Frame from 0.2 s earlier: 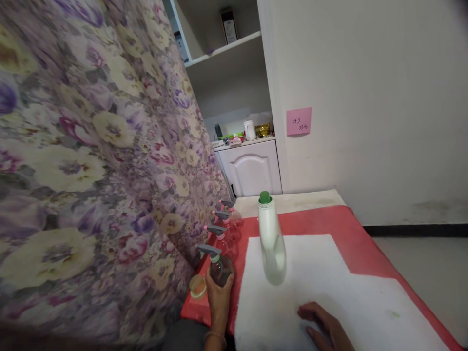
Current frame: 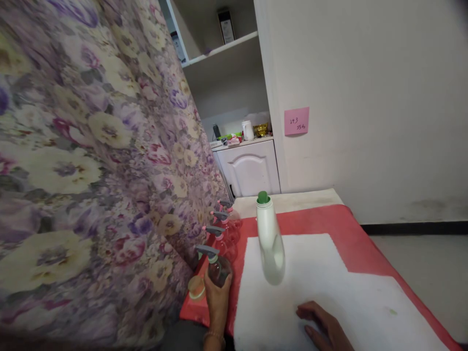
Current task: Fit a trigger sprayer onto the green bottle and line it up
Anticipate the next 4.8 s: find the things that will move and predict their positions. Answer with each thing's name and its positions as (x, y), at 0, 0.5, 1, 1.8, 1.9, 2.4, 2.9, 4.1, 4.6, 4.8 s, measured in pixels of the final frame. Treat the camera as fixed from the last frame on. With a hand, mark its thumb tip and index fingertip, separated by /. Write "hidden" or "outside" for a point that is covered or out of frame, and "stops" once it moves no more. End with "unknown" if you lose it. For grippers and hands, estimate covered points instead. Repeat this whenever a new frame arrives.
right hand: (307, 325)/(300, 312) (307, 325)/(300, 311) (306, 326)/(300, 313) (306, 326)/(300, 313) (306, 325)/(300, 313) (305, 323)/(299, 314) (302, 319)/(296, 312) outside/(306, 337) outside/(308, 342) outside/(319, 346)

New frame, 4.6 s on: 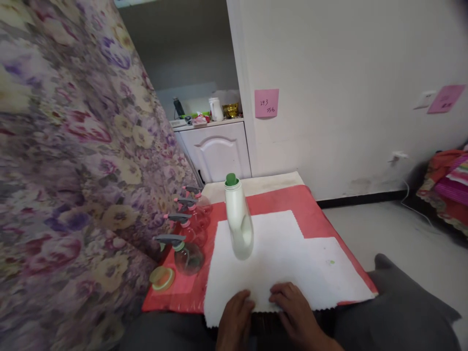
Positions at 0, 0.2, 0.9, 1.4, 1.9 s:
left hand: (244, 312)/(253, 304) (229, 314)/(236, 306) (213, 296)/(213, 299) (214, 291)/(208, 302) (211, 290)/(207, 304)
right hand: (285, 313)/(270, 304) (291, 307)/(278, 304) (313, 282)/(311, 285) (316, 281)/(316, 284) (318, 281)/(319, 283)

